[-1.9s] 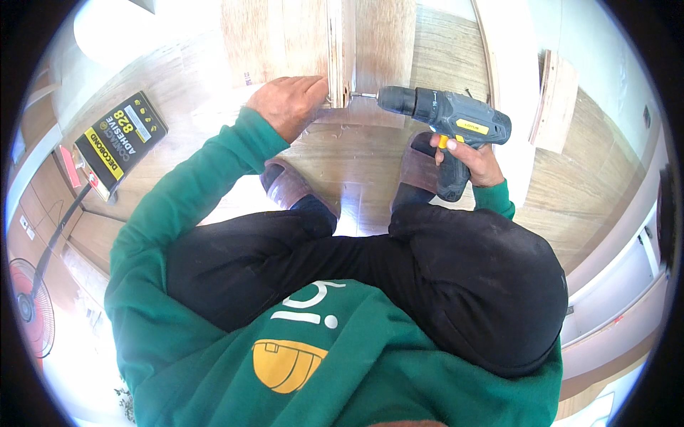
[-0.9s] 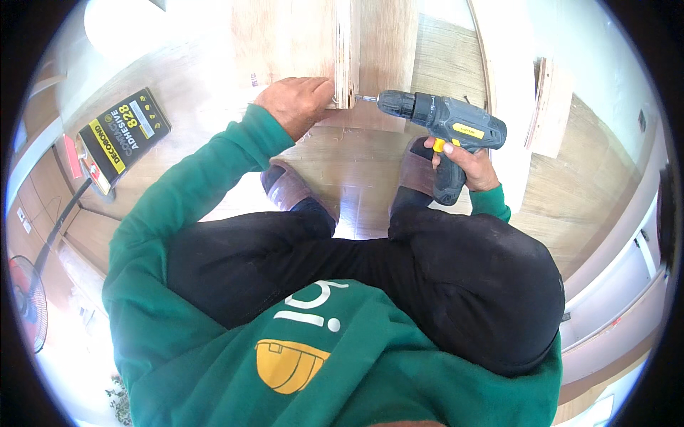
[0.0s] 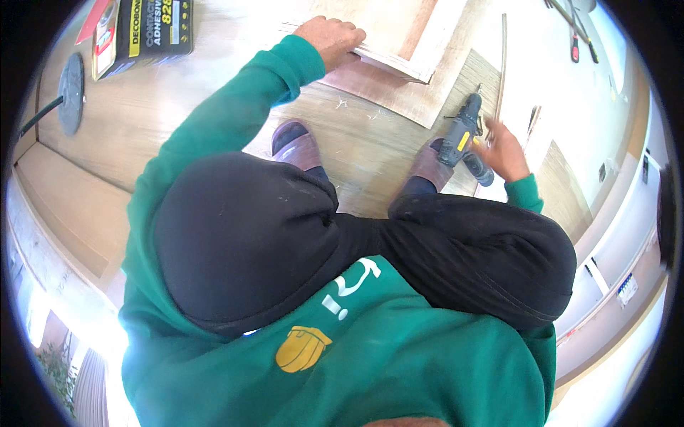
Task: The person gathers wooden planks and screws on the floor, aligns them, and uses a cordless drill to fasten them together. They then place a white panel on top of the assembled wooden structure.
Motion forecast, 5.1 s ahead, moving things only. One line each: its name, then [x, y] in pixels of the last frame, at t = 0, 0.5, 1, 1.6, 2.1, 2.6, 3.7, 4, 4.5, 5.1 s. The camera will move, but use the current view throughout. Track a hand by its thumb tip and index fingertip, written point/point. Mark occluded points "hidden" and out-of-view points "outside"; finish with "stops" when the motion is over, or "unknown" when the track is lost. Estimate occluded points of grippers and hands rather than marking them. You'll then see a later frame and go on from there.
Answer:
L-shaped plywood plank assembly with white facing: [433, 37] [426, 44] [421, 60] [451, 36] [448, 22] [443, 40] [410, 80] [414, 71] [441, 36] [429, 30]
left hand: [350, 54]/[353, 39] [362, 53]/[366, 39] [379, 63]/[372, 50] [360, 69]/[371, 61] [370, 72]/[374, 68] [377, 66]/[379, 60] [402, 79]/[394, 59] [399, 74]/[395, 54] [381, 70]/[416, 22] [390, 86]/[419, 65]
right hand: [473, 145]/[482, 117] [421, 38]/[422, 41] [434, 41]/[425, 40] [435, 58]/[438, 56] [434, 80]/[427, 72] [444, 77]/[436, 64] [406, 80]/[422, 59] [408, 76]/[420, 60] [488, 142]/[487, 141] [468, 109]/[467, 109]

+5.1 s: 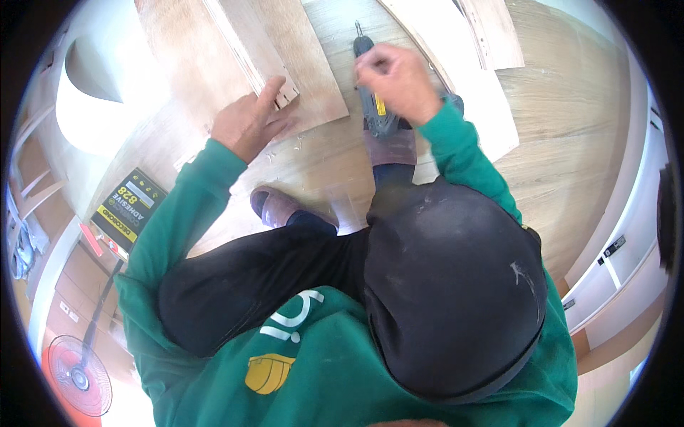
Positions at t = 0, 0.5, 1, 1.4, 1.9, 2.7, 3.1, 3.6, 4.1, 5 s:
grey and yellow cordless drill: [376, 109] [376, 109] [376, 109] [376, 109] [376, 109] [381, 89] [408, 78] [390, 85] [389, 79] [387, 76]
L-shaped plywood plank assembly with white facing: [254, 48] [250, 50] [250, 54] [247, 58] [241, 50] [231, 67] stops
left hand: [281, 122]/[281, 81] [272, 118]/[268, 94] [270, 120]/[269, 92] [274, 120]/[271, 79] [280, 118]/[280, 82] [365, 137]/[362, 126] [306, 102]/[321, 103] [289, 94]/[302, 92] stops
right hand: [365, 67]/[368, 65] [303, 85]/[300, 77] [302, 87]/[300, 85] [299, 91]/[303, 94] [345, 94]/[352, 66] [406, 113]/[399, 73] [422, 102]/[419, 88] [405, 102]/[397, 104] [408, 89]/[394, 96] [408, 83]/[393, 89]

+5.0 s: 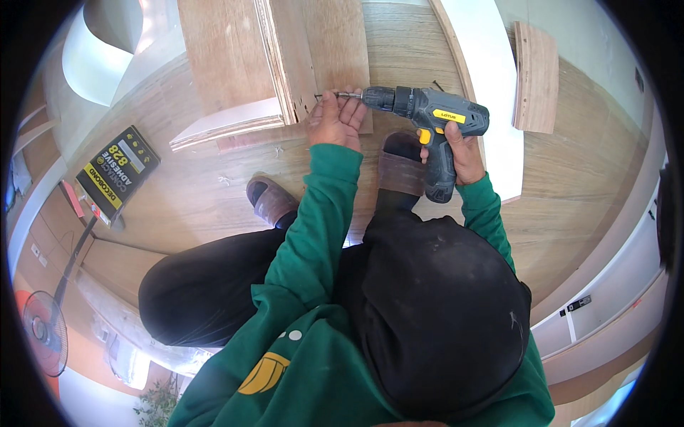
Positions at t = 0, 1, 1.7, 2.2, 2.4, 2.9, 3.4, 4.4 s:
grey and yellow cordless drill: [441, 113] [438, 103] [438, 94] [440, 94] [440, 96] [443, 87] stops
L-shaped plywood plank assembly with white facing: [285, 59] [285, 59] [287, 52] [293, 64] [294, 74] hidden hidden hidden
left hand: [325, 91]/[335, 92] [336, 100]/[339, 100] [295, 123]/[286, 100] [289, 123]/[303, 106] [291, 121]/[305, 105] [307, 100]/[278, 92] [311, 98]/[278, 85] [314, 101]/[281, 95]
right hand: [452, 120]/[431, 115] [451, 107]/[424, 106] [451, 97]/[427, 98] [450, 96]/[427, 105] [449, 97]/[426, 104] [457, 90]/[428, 92] [457, 92]/[427, 91] [438, 111]/[424, 95]

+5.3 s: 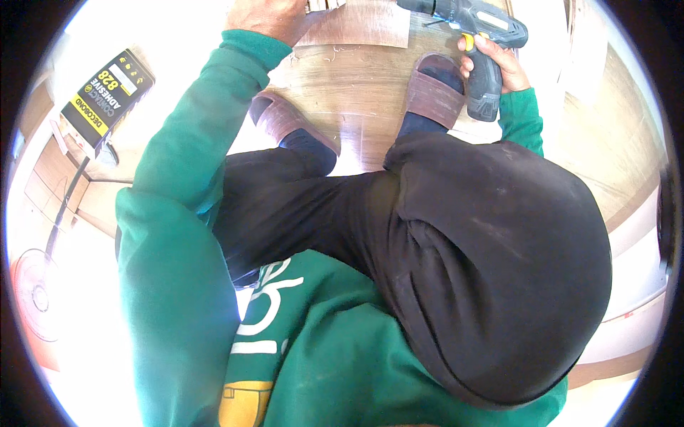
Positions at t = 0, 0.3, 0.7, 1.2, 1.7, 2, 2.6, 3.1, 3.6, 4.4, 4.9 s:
grey and yellow cordless drill: [485, 23] [483, 23] [484, 23] [481, 22] [478, 23] [477, 24] [480, 23] [477, 21] [476, 22] [471, 19] [492, 34]
L-shaped plywood plank assembly with white facing: [325, 4] [326, 2] [330, 2] [332, 0] outside outside outside outside outside outside outside
left hand: [328, 8]/outside [322, 6]/outside [312, 9]/[296, 5] [316, 11]/outside [325, 14]/[305, 0] [326, 14]/outside [329, 14]/outside [328, 14]/outside [330, 16]/outside [338, 16]/outside [300, 22]/outside
right hand: [478, 40]/[464, 28] [479, 41]/[463, 28] [477, 40]/[463, 30] [476, 42]/[461, 29] [475, 43]/[458, 32] [474, 43]/[456, 35] [472, 40]/[453, 34] [470, 40]/[451, 32] [468, 39]/[450, 33] [463, 40]/[448, 34] [493, 50]/[470, 45]

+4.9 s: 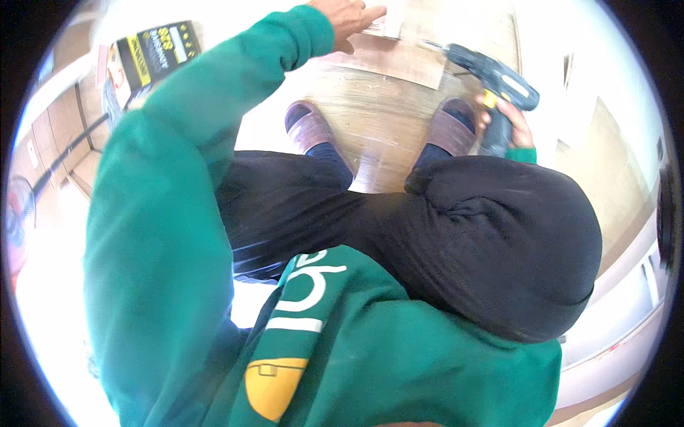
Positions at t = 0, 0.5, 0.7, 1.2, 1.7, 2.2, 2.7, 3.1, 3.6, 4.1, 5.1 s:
grey and yellow cordless drill: [498, 83] [496, 84] [502, 87] [503, 85] [502, 86] [506, 84] [511, 63] [508, 65] [502, 72] [500, 74] [515, 80]
L-shaped plywood plank assembly with white facing: [391, 18] [383, 13] [387, 5] outside outside outside outside [399, 2] [398, 7] [400, 7] outside
left hand: [352, 46]/[353, 16] [355, 52]/[353, 20] [367, 48]/[359, 20] [376, 45]/[367, 23] [370, 51]/[372, 27] [375, 53]/[376, 28] [369, 54]/[376, 26] [372, 54]/[380, 27] [365, 58]/[379, 27] [365, 58]/[378, 27] [382, 54]/[376, 27]
right hand: [497, 96]/[479, 91] [520, 101]/[493, 92] [528, 103]/[486, 92] [508, 97]/[474, 89] [505, 95]/[470, 89] [495, 114]/[482, 86] [519, 75]/[480, 80] [507, 88]/[482, 81] [494, 104]/[477, 92] [492, 107]/[478, 94] [515, 112]/[502, 98]

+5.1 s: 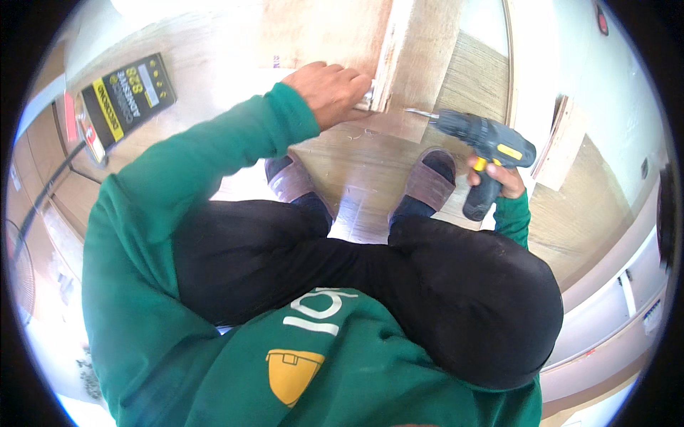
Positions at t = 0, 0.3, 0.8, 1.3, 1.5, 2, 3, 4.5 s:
grey and yellow cordless drill: [493, 143] [511, 173] [475, 177] stops
L-shaped plywood plank assembly with white facing: [393, 51] [389, 31] outside outside outside hidden outside [468, 30]
left hand: [360, 112]/[355, 82] [325, 76]/[327, 18] [236, 73]/[275, 89] [231, 85]/[267, 82] [244, 108]/[268, 81] [304, 94]/[304, 67] [283, 93]/[280, 76] [123, 56]/[123, 46]
right hand: [489, 166]/[478, 148] [497, 192]/[518, 167] [474, 107]/[497, 65] outside unknown

